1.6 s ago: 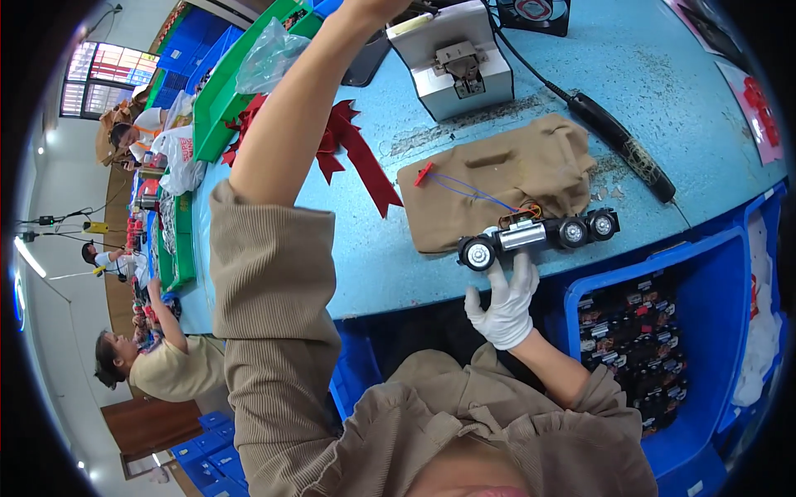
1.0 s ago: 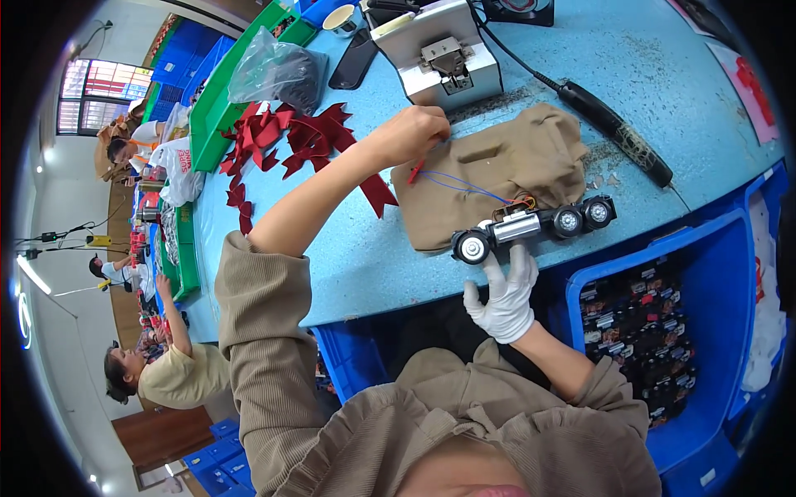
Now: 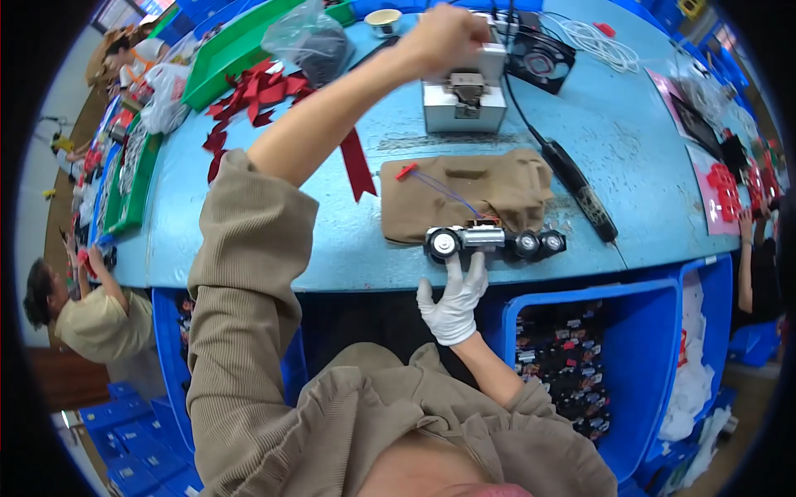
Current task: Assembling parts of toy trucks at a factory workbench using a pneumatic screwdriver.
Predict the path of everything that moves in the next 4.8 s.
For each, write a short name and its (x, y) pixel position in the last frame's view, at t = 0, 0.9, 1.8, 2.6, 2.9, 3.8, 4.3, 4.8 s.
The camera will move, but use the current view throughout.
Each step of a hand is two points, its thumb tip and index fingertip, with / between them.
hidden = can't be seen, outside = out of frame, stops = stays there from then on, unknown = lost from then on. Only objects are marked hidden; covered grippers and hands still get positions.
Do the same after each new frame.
red toy truck cab: hidden (717, 187) (717, 187) (686, 226) (660, 188) (651, 144) (547, 180) (511, 185)
left hand: (473, 56)/(479, 52) (436, 177)/(434, 171) (420, 202)/(419, 197) (422, 205)/(420, 197) (417, 204)/(416, 197) (440, 196)/(436, 192) (480, 238)/(475, 229) (465, 180)/(467, 170)
right hand: (426, 287)/(455, 255) (440, 281)/(476, 254) (432, 290)/(462, 264) (644, 215)/(670, 194) (646, 194)/(662, 192) (637, 158)/(640, 149) (548, 155)/(545, 141) (541, 180)/(518, 138)

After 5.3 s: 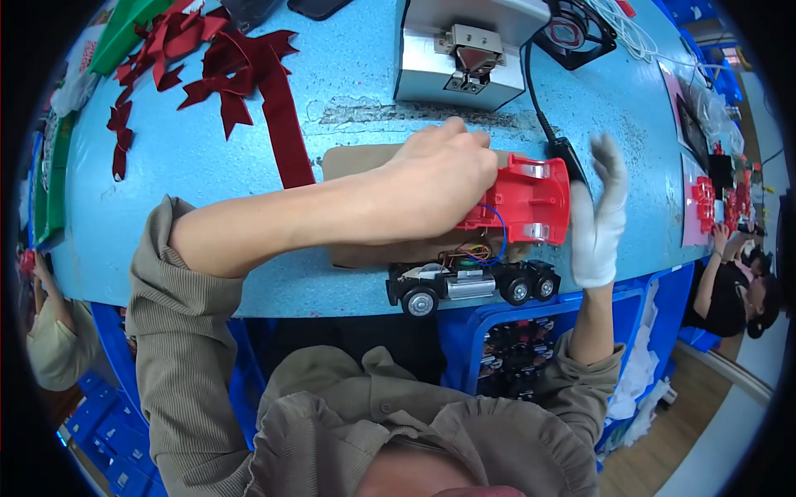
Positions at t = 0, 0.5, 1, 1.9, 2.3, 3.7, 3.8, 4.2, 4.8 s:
red toy truck cab: (516, 199) (500, 190) (503, 192) (506, 191) (507, 191) hidden hidden (464, 204) (505, 214)
black power screwdriver: (570, 164) (688, 221) outside (621, 267) (591, 271) (639, 189) (637, 190) (624, 190) (738, 323)
left hand: (465, 189)/(474, 174) (456, 208)/(464, 190) (463, 205)/(472, 193) unknown
right hand: (569, 182)/(594, 150) (695, 204)/(691, 160) outside (685, 274)/(712, 194) (632, 258)/(676, 202) (687, 179)/(690, 99) (691, 188)/(693, 117) (653, 166)/(662, 118) (724, 264)/(733, 225)

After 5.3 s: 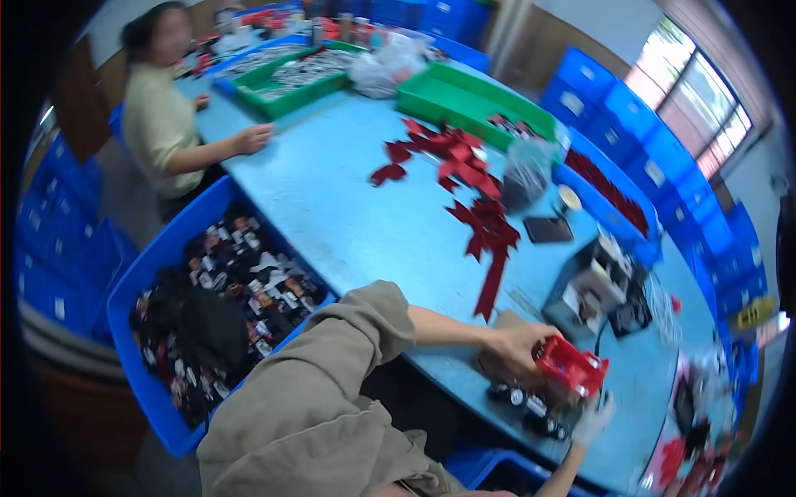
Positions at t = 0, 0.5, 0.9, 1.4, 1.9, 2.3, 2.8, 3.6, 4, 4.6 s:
black toy truck chassis: (532, 408) (412, 334) (302, 173) hidden hidden hidden hidden hidden (215, 107) (215, 107)
red toy truck cab: (571, 367) (379, 267) (267, 96) hidden hidden hidden hidden (200, 77) stops
black power screwdriver: (625, 378) (597, 378) stops
black toy truck chassis: hidden hidden hidden hidden outside (586, 496) (537, 397) (529, 395) (515, 386) (513, 386)
left hand: (542, 373)/(564, 343) (412, 323)/(420, 316) (301, 160)/(319, 157) (376, 146)/(403, 144) (473, 265)/(497, 271) (506, 438)/(572, 429) (523, 325)/(522, 323) (526, 348)/(528, 343) stops
right hand: (594, 397)/(604, 393) (421, 377)/(415, 360) (547, 452)/(565, 450) outside outside outside (549, 427)/(566, 416) (547, 416)/(569, 408) (548, 411)/(567, 406) (551, 407)/(568, 402)

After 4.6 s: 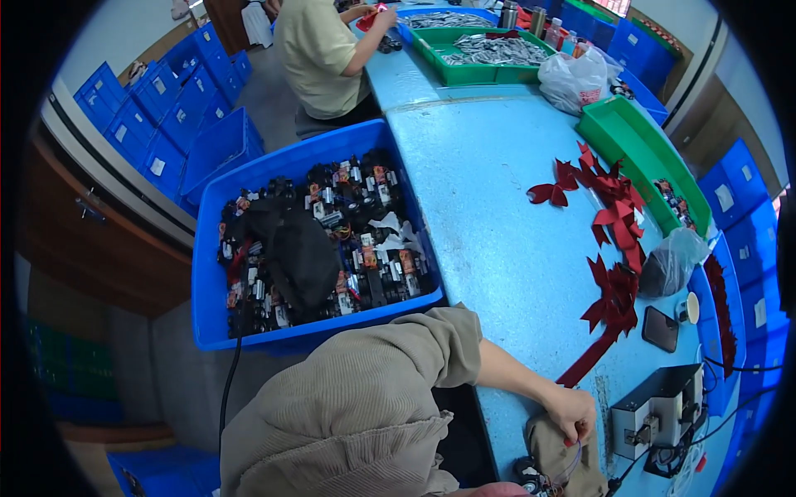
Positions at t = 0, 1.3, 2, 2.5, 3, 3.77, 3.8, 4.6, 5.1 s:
black toy truck chassis: (532, 478) outside (536, 494) stops
red toy truck cab: hidden hidden hidden hidden hidden (556, 475) (543, 481) (587, 469) (605, 489)
left hand: (570, 443)/(576, 440) (562, 426)/(567, 429) (568, 438)/(571, 438) (563, 436)/(567, 436) (564, 429)/(569, 429) (574, 442)/(585, 451) (571, 445)/(583, 451) (558, 437)/(569, 441) (589, 458)/(600, 463)

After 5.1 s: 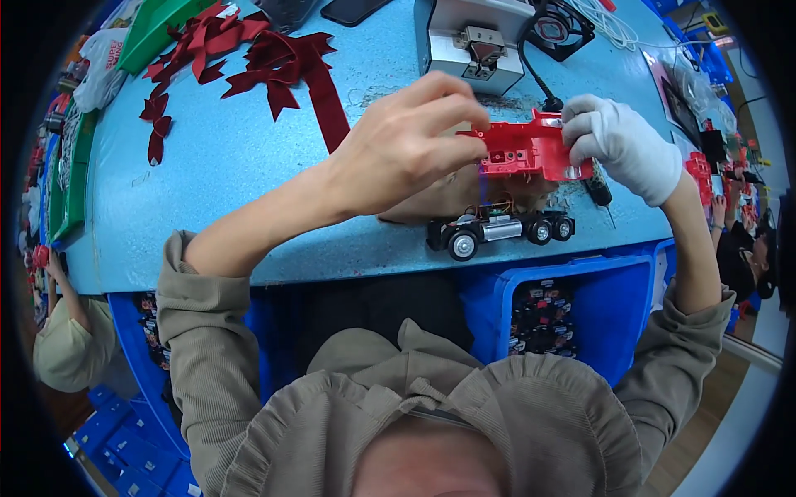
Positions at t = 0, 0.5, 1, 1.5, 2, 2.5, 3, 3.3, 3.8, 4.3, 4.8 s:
black power screwdriver: (592, 180) (592, 180) (676, 144) (540, 1) (651, 101) (610, 160) (610, 159) (601, 159) (600, 144) (578, 30) (601, 101)
red toy truck cab: (529, 149) (525, 134) (529, 136) (506, 114) (465, 94) (455, 91) (436, 91) (438, 95) (424, 89) (450, 82) (445, 94)
left hand: (456, 157)/(472, 145) (491, 161)/(498, 150) (487, 168)/(492, 154) (486, 163)/(491, 152) (490, 157)/(496, 146) (498, 156)/(512, 146) (498, 157)/(512, 145) (500, 157)/(511, 148) (477, 180)/(487, 127) (468, 181)/(481, 127) (470, 183)/(482, 128)
right hand: (586, 155)/(576, 155) (572, 152)/(584, 124) (682, 129)/(673, 109) outside (715, 100)/(670, 78) (681, 193)/(619, 120) (679, 197)/(622, 122) (662, 201)/(605, 130) (684, 172)/(614, 99) (655, 16)/outside (667, 114)/(601, 62)

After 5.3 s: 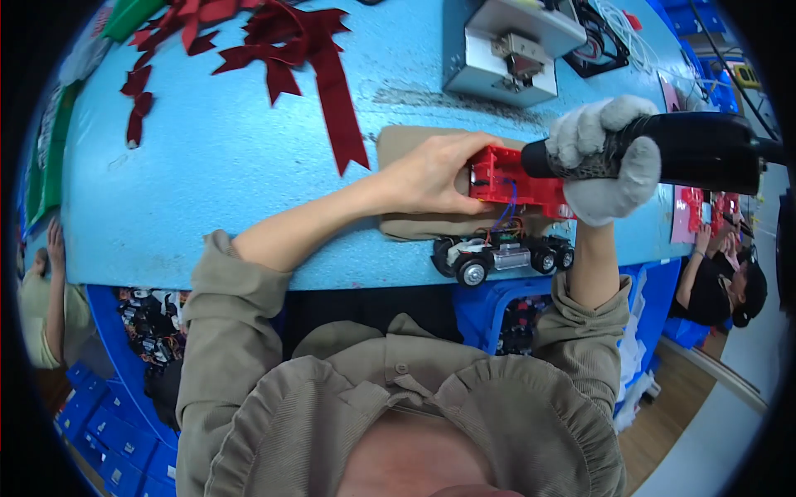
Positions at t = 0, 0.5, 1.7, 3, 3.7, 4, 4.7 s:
black power screwdriver: (641, 149) (689, 193) (597, 232) (597, 232) (597, 232) (597, 232) hidden
black toy truck chassis: (504, 255) (504, 255) (268, 278) (180, 357) hidden hidden hidden
red toy truck cab: (512, 181) (510, 260) (164, 335) (158, 372) (158, 372) hidden hidden
black toy truck chassis: hidden hidden hidden (488, 354) (527, 318) (490, 312) (516, 267)
left hand: (481, 204)/(503, 150) (488, 216)/(504, 165) (234, 255)/(233, 237) (357, 205)/(390, 204) (466, 350)/(472, 326) (472, 290)/(467, 281) (519, 181)/(518, 173)
right hand: (640, 154)/(612, 124) (666, 159)/(679, 159) (309, 310)/(288, 313) (498, 352)/(502, 346) (527, 323)/(552, 256) (484, 283)/(459, 240) (602, 242)/(602, 173)

